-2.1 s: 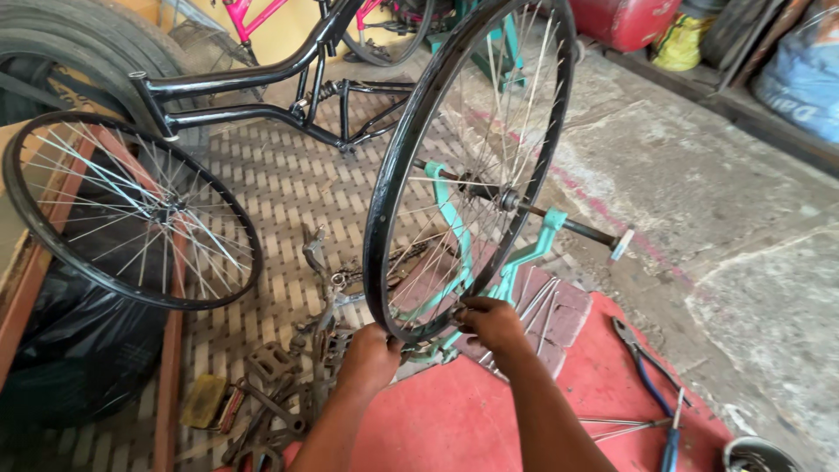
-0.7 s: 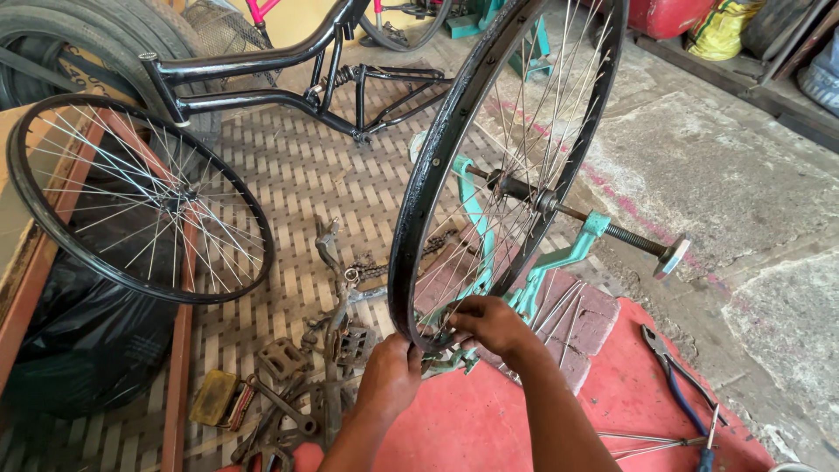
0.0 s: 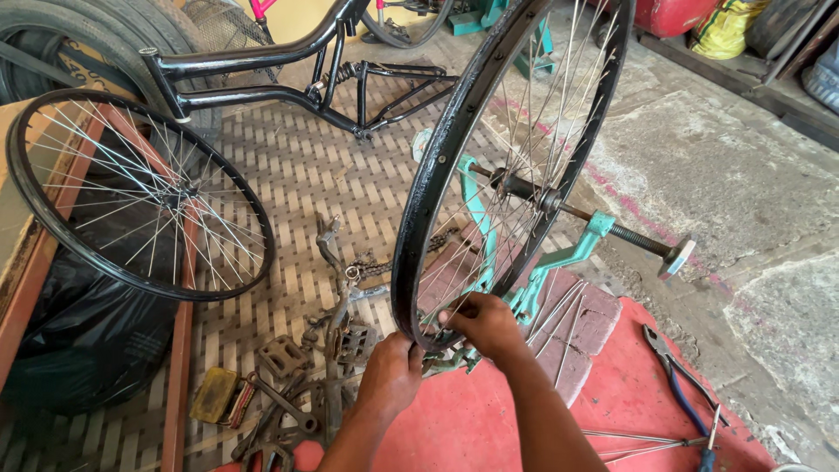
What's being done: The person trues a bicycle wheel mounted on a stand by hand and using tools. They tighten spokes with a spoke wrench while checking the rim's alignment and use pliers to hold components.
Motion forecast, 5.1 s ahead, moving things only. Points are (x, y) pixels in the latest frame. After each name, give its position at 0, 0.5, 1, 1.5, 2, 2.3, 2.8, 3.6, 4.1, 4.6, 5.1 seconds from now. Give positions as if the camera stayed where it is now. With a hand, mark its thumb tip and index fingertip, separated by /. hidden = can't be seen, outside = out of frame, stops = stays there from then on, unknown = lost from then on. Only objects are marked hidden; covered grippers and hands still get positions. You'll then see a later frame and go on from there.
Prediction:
small round metal spoke wrench: (443, 320) (454, 327) (444, 327) (439, 330) (440, 324) (440, 322) (480, 327) (456, 323) stops
right hand: (442, 317)/(456, 318) (458, 318)/(457, 311) (443, 325)/(446, 315) (438, 328)/(451, 331) (450, 333)/(439, 314) (453, 322)/(445, 306) (489, 320)/(483, 311) (459, 325)/(464, 318) (461, 329)/(458, 310) (463, 323)/(466, 314) (467, 318)/(468, 313)

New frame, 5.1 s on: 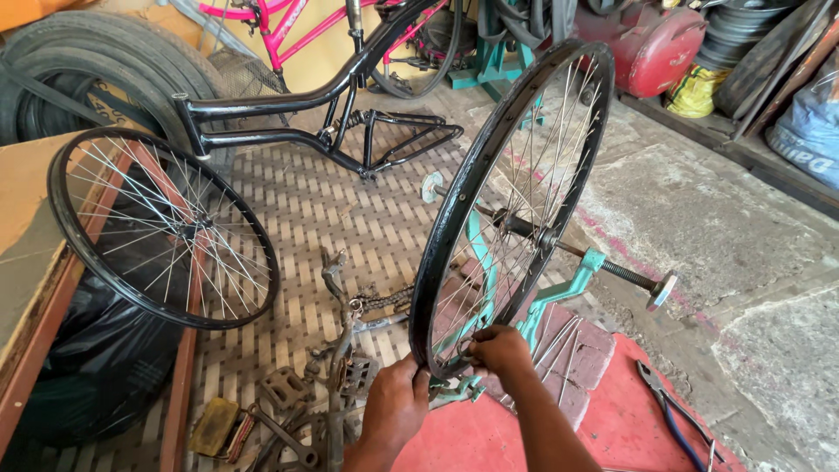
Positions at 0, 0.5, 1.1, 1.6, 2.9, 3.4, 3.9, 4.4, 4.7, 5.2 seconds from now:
small round metal spoke wrench: (467, 349) (469, 349) (473, 349) (451, 353) (442, 352) (475, 347) (466, 343) (458, 347) (449, 349) (464, 353)
right hand: (472, 344)/(473, 340) (475, 345)/(479, 339) (484, 341)/(478, 342) (458, 340)/(455, 340) (440, 341)/(458, 348) (485, 347)/(474, 336) (472, 345)/(468, 338) (459, 342)/(457, 334) (448, 337)/(465, 343) (475, 354)/(463, 345)

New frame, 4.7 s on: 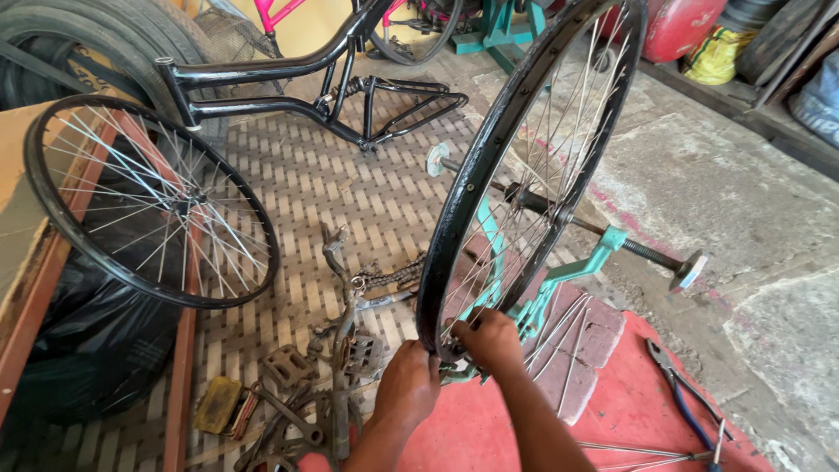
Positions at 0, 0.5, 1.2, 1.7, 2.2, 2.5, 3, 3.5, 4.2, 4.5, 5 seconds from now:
small round metal spoke wrench: (454, 336) (470, 340) (467, 335) (464, 334) (453, 334) (462, 336) (458, 338) (461, 337) (449, 337) stops
right hand: (453, 324)/(471, 329) (481, 341)/(468, 331) (472, 331)/(470, 321) (468, 329)/(466, 324) (452, 323)/(474, 330) (459, 331)/(466, 330) (458, 333)/(461, 323) (468, 328)/(467, 321) (449, 324)/(473, 331) (451, 329)/(472, 337) (455, 329)/(474, 339)

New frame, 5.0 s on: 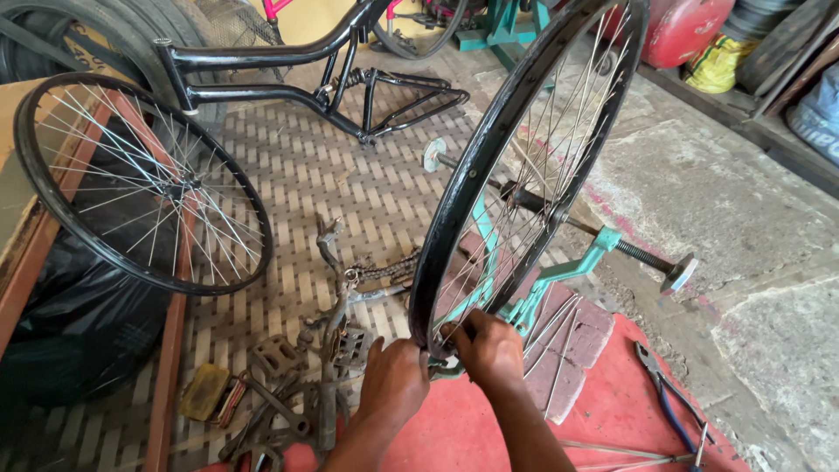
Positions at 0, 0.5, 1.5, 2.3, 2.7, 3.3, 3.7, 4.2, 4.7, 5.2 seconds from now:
small round metal spoke wrench: (447, 334) (447, 336) (457, 333) (449, 322) (441, 334) (446, 329) (442, 330) (443, 337) (455, 314) (455, 314)
left hand: (423, 355)/(426, 357) (422, 353)/(419, 355) (426, 355)/(424, 353) (426, 355)/(429, 353) (424, 353)/(425, 350) (425, 353)/(427, 351) (428, 355)/(430, 354) (428, 354)/(431, 352) (429, 353)/(425, 345) (410, 334)/(427, 326)
right hand: (448, 326)/(467, 336) (448, 327)/(467, 333) (464, 320)/(455, 327) (439, 316)/(464, 328) (443, 332)/(469, 331) (455, 327)/(454, 320) (446, 321)/(472, 333) (443, 332)/(467, 323) (522, 303)/(518, 311) (640, 396)/(673, 385)

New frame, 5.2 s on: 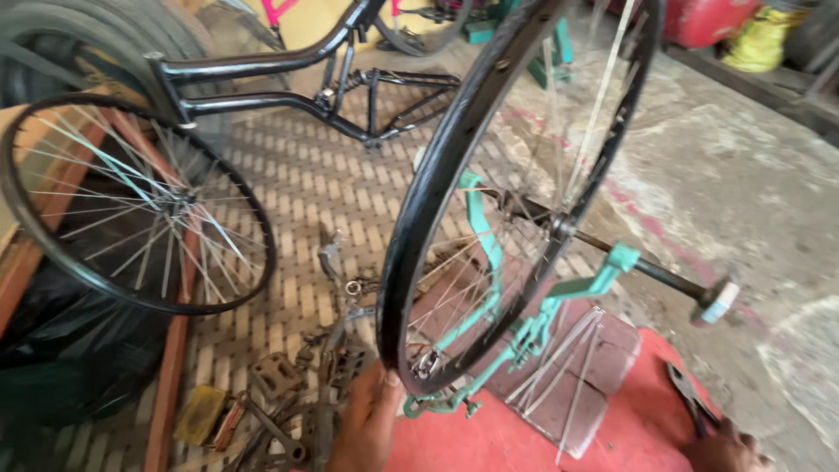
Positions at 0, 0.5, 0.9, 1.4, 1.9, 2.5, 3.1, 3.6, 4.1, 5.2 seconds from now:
black spoked bicycle wheel with wide hub: (522, 194) (515, 196) (523, 217) (522, 213) (525, 216) (520, 215) (517, 215) (525, 213) (521, 221) (515, 216)
blue-handled pliers: (695, 403) (761, 414) (478, 407) (520, 449) (468, 408) (532, 455) (532, 468) outside hidden hidden
left hand: (394, 372)/(417, 359) (372, 328)/(420, 319) (392, 261)/(441, 295) (389, 243)/(439, 289) (396, 239)/(447, 281) (397, 240)/(443, 273) (396, 232)/(441, 265) stops
right hand: (674, 426)/(714, 413) (724, 390)/(758, 405) (477, 424)/(482, 384) (457, 423)/(474, 375) (456, 401)/(472, 378) (478, 378)/(497, 369) (473, 378)/(494, 344) (470, 385)/(496, 345) (456, 412)/(483, 354) (476, 383)/(488, 357)

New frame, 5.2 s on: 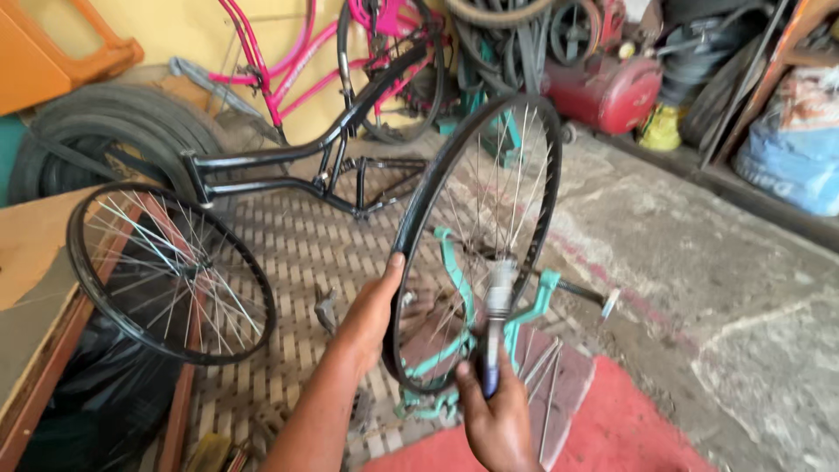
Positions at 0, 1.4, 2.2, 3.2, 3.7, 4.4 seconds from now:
black spoked bicycle wheel with wide hub: (477, 246) (472, 250) (474, 250) (475, 246) (458, 250) (424, 249)
blue-handled pliers: (496, 321) (493, 351) (464, 329) outside (527, 464) hidden
left hand: (396, 257)/(425, 284) (390, 256)/(410, 290) (397, 243)/(405, 289) (395, 253)/(421, 281) (401, 258)/(409, 299) (386, 262)/(388, 319)
right hand: (456, 366)/(466, 351) (488, 372)/(495, 351) (497, 360)/(497, 315) outside outside/(423, 459) outside/(335, 471)

